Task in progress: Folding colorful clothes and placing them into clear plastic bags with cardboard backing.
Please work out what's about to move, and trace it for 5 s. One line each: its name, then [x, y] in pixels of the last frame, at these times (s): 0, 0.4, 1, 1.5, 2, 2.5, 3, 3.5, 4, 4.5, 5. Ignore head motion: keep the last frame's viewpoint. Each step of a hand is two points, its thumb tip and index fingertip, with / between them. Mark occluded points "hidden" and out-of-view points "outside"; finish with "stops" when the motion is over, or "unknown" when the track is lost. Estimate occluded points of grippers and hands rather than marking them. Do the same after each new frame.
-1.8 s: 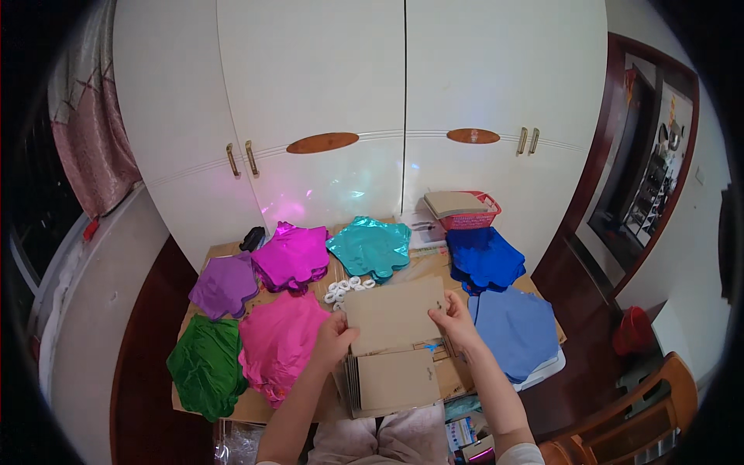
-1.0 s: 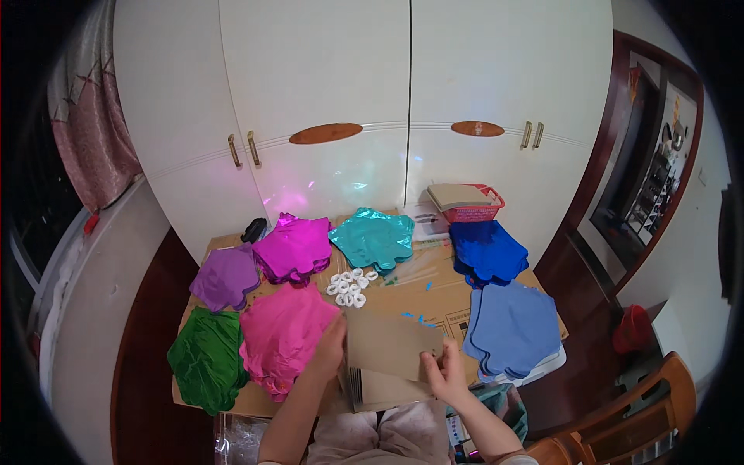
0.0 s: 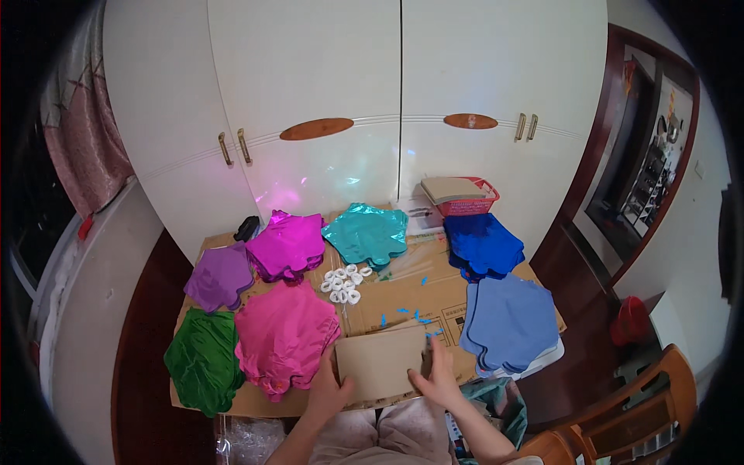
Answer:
stack of brown cardboard sheets: [381, 365] [382, 371] [311, 334] [352, 323] [367, 307] [405, 305] [405, 305] [405, 305] [405, 305] [405, 305] [396, 306]
small blue scraps: [412, 315] [412, 315] [392, 331] [399, 354] [403, 353] hidden hidden hidden hidden hidden hidden
left hand: [352, 376]/[329, 343] [351, 378]/[348, 361] [288, 354]/[284, 342] [326, 339]/[319, 328] [341, 317]/[337, 309] [372, 339]/[375, 330] [387, 401]/[406, 396] [287, 456]/[290, 454] [231, 434]/[238, 435] [270, 446]/[277, 441] [374, 313]/[368, 314]
right hand: [414, 372]/[435, 335] [404, 375]/[412, 340] [387, 330]/[384, 308] [406, 337]/[401, 341] [419, 354]/[419, 345] [399, 370]/[394, 352] [389, 429]/[380, 421] [359, 458]/[353, 455] outside/[350, 461] [405, 351]/[401, 329] [423, 332]/[408, 287]

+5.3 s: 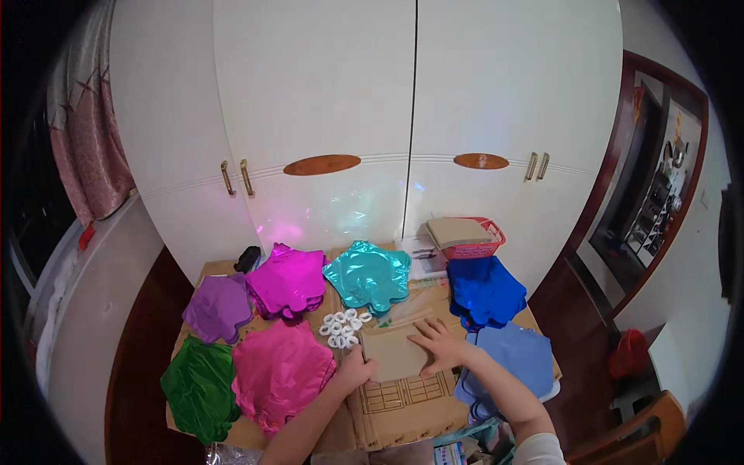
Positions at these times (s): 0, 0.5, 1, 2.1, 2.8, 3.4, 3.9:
stack of brown cardboard sheets: [398, 351] [424, 327] [426, 321] stops
pink foil sheet: [281, 370] [281, 370] [281, 370] [281, 370] [285, 364] [322, 337] [395, 404]
left hand: [372, 358]/[365, 353] [405, 342]/[398, 339] [405, 362]/[400, 356] [258, 423]/[243, 405] [252, 422]/[237, 401] [267, 412]/[263, 397] [347, 421]/[352, 400]
right hand: [425, 373]/[411, 335] [436, 353]/[427, 339] [437, 340]/[430, 328] [271, 416]/[272, 412] [262, 400]/[265, 397] [345, 331]/[344, 330] [379, 438]/[380, 432]

